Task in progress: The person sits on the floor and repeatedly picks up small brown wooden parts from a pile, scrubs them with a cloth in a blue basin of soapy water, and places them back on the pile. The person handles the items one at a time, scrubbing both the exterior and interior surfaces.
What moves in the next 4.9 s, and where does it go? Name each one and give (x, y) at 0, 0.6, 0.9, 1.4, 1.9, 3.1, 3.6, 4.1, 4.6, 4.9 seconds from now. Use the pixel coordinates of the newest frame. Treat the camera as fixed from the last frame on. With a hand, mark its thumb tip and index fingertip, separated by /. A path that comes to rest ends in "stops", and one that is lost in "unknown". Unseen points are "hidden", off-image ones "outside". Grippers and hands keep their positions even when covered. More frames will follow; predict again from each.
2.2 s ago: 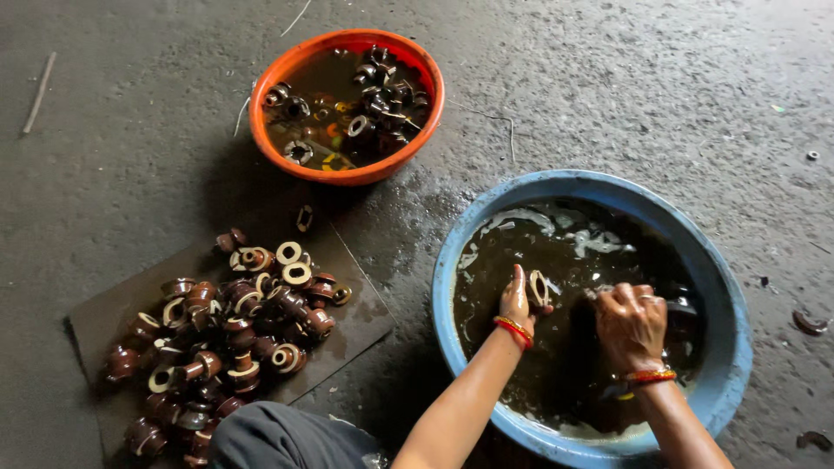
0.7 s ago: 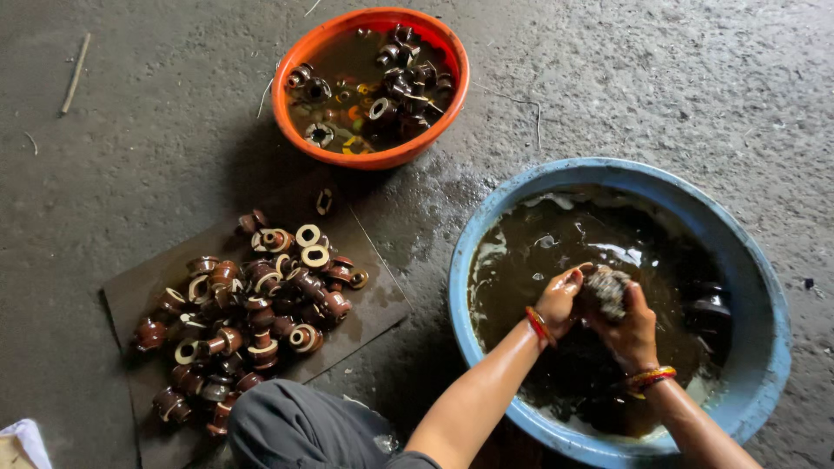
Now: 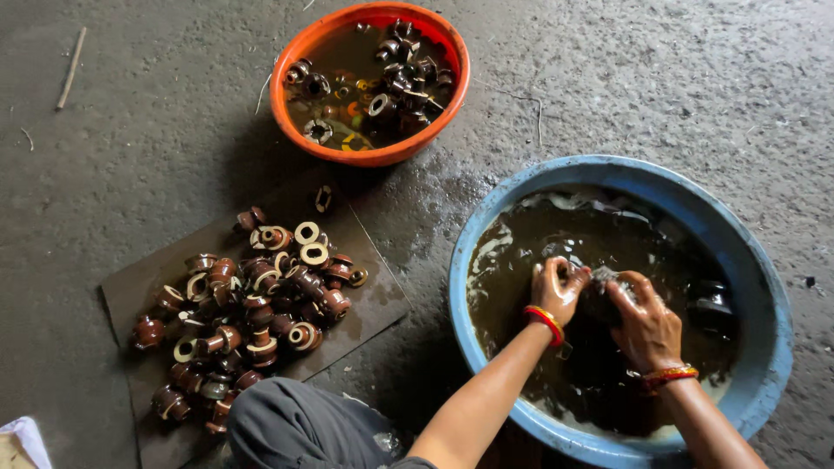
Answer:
grey scrubbing cloth: (605, 284) (602, 282) (587, 295) (626, 277) (610, 276) (616, 282) (642, 333) (636, 340) (655, 337) (650, 332)
brown part with wide notched cream rim: (571, 274) (577, 276) (572, 296) (587, 291) (581, 283) (581, 269) (631, 258) (344, 282) (356, 291) (356, 291)
left hand: (593, 268)/(568, 260) (572, 253)/(576, 264) (563, 252)/(592, 275) (588, 271)/(592, 270) (580, 258)/(580, 275) (545, 259)/(582, 263) (618, 263)/(632, 250) (379, 285)/(373, 278) (494, 235)/(491, 223) (575, 243)/(561, 214)
right hand: (619, 328)/(612, 287) (602, 275)/(602, 269) (579, 318)/(591, 288) (611, 282)/(633, 265) (624, 277)/(618, 261) (634, 271)/(623, 261) (642, 323)/(656, 319) (643, 324)/(656, 328) (666, 319)/(679, 315) (654, 323)/(665, 313)

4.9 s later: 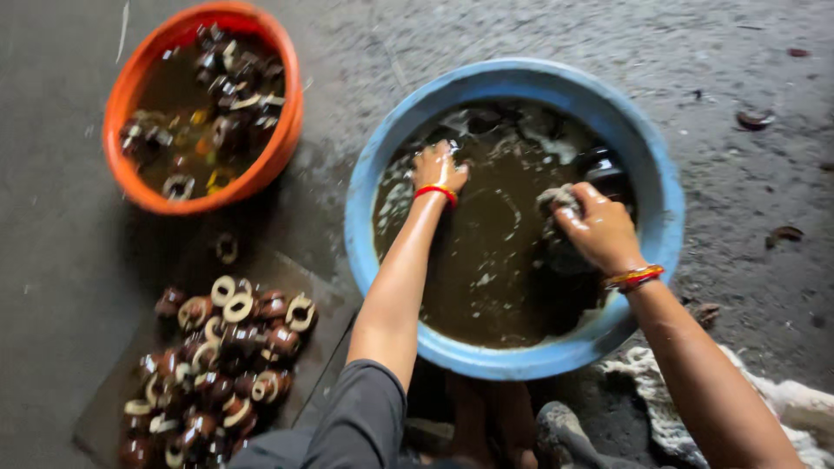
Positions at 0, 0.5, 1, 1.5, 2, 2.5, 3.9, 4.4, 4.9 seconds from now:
grey scrubbing cloth: (560, 219) (550, 214) (502, 187) (471, 204) (509, 188) (488, 178) (461, 208) (508, 175) (488, 196)
brown spool-shaped part with cream ends: hidden hidden (473, 213) (459, 211) (455, 204) (469, 213) (449, 216) (456, 213) hidden
left hand: (469, 166)/(445, 145) (474, 205)/(470, 179) (497, 226)/(482, 195) (495, 218)/(451, 179) (483, 205)/(462, 189) (446, 193)/(468, 197) (428, 191)/(458, 200) (430, 181)/(440, 201) (457, 217)/(436, 193)
right hand: (558, 209)/(567, 193) (547, 210)/(555, 194) (521, 221)/(504, 195) (464, 208)/(477, 196) (509, 199)/(518, 183) (494, 183)/(483, 168) (480, 224)/(473, 194) (521, 199)/(507, 155) (485, 201)/(476, 190)

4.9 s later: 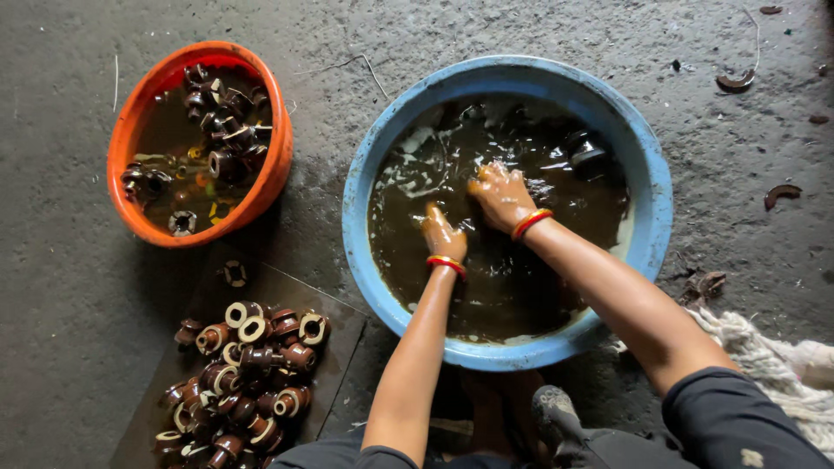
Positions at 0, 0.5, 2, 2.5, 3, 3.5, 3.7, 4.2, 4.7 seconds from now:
grey scrubbing cloth: (482, 191) (447, 188) (506, 168) (488, 170) (454, 216) (466, 229) (431, 212) (421, 229) (477, 200)
brown spool-shaped part with cream ends: hidden hidden (442, 199) (467, 217) (465, 218) (454, 204) (451, 211) (445, 226) (460, 222)
left hand: (455, 216)/(432, 194) (437, 192)/(458, 181) (407, 194)/(455, 183) (443, 187)/(465, 199) (463, 196)/(464, 196) (444, 194)/(447, 187) (442, 188)/(460, 205) (421, 197)/(436, 192) (424, 195)/(424, 190)
right hand: (480, 197)/(470, 187) (462, 226)/(442, 201) (517, 185)/(516, 153) (494, 183)/(484, 172) (458, 227)/(463, 214) (456, 192)/(465, 193) (448, 254)/(437, 246) (435, 211)/(453, 216) (482, 175)/(489, 189)

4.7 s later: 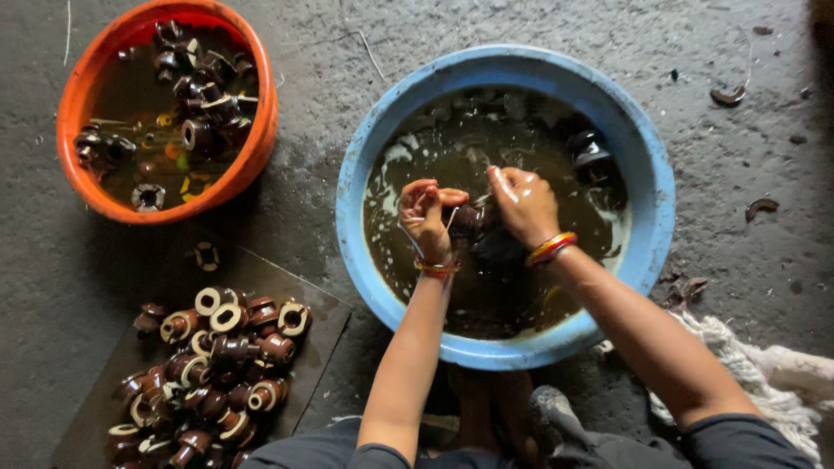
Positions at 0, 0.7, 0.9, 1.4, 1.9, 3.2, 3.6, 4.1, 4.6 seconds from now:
grey scrubbing cloth: (500, 245) (500, 245) (500, 245) (500, 245) (499, 226) (478, 200) (471, 208) (507, 232) (490, 206)
brown spool-shaped part with cream ends: (467, 218) (477, 206) (481, 206) (466, 208) (460, 209) (458, 210) (449, 212) (473, 232) (471, 203)
left hand: (434, 188)/(433, 183) (459, 182)/(458, 187) (475, 186)/(469, 198) (457, 185)/(458, 199) (448, 190)/(444, 203) (447, 196)/(456, 196) (435, 199)/(447, 200) (484, 213)/(469, 200) (460, 193)/(466, 210)
right hand: (491, 171)/(495, 185) (492, 223)/(482, 184) (503, 194)/(501, 170) (512, 164)/(507, 163) (488, 206)/(489, 201) (480, 204)/(469, 193) (473, 212)/(462, 188) (489, 206)/(477, 206) (499, 214)/(491, 187)

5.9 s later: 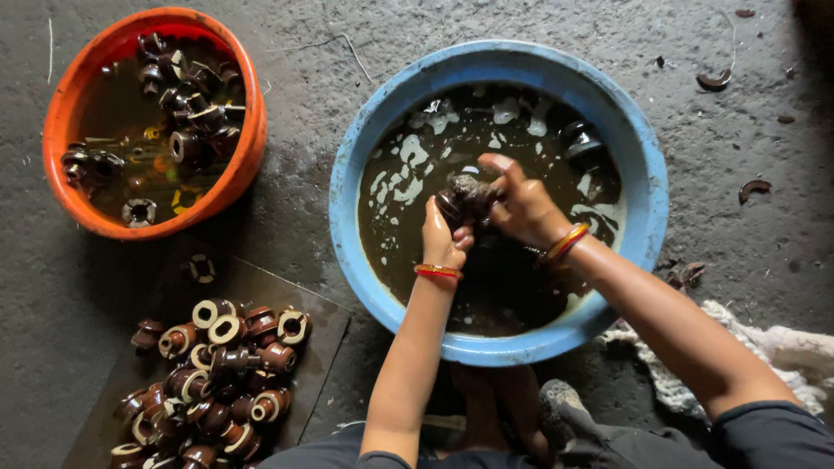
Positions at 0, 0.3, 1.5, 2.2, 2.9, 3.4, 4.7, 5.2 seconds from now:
grey scrubbing cloth: (474, 194) (537, 227) (534, 245) (534, 245) (534, 245) hidden hidden hidden
brown spool-shaped part with cream ends: (455, 208) (451, 193) (487, 196) (492, 196) (317, 226) outside outside outside
left hand: (430, 196)/(455, 202) (443, 181)/(436, 195) (493, 222)/(477, 167) (497, 219)/(488, 177) (340, 237)/(301, 218) outside (180, 464)/outside outside
right hand: (497, 206)/(490, 159) (530, 191)/(525, 181) (513, 174)/(494, 172) (491, 220)/(484, 175) (539, 194)/(540, 162) (483, 200)/(475, 176) (547, 248)/(534, 223) unknown

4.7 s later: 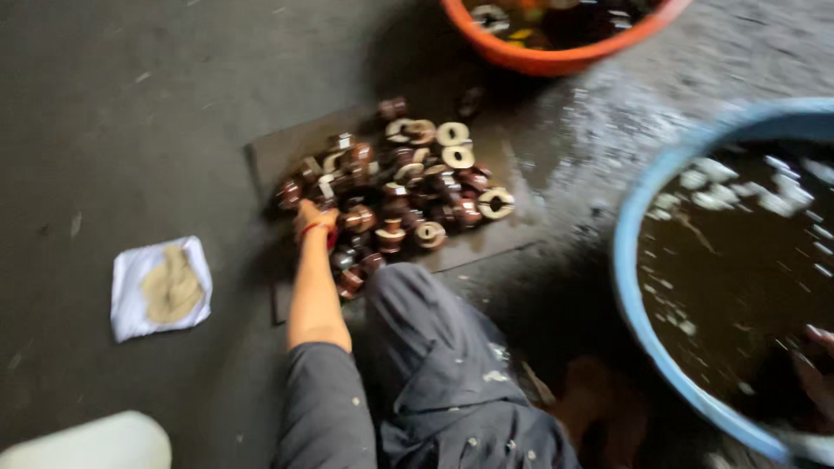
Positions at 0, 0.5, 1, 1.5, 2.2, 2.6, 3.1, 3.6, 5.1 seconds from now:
grey scrubbing cloth: hidden hidden hidden hidden hidden hidden outside (783, 247) outside
brown spool-shaped part with cream ends: (319, 214) (287, 197) (319, 183) hidden hidden hidden hidden hidden hidden
dark brown part with narrow neck: outside outside outside outside outside outside (721, 243) (719, 237) (795, 230)
left hand: (336, 209)/(312, 203) (305, 197)/(282, 181) (336, 183)/(323, 175) (333, 164)/(326, 173) outside outside (725, 205)/(724, 242) (727, 216)/(733, 231) (777, 203)/(795, 210)

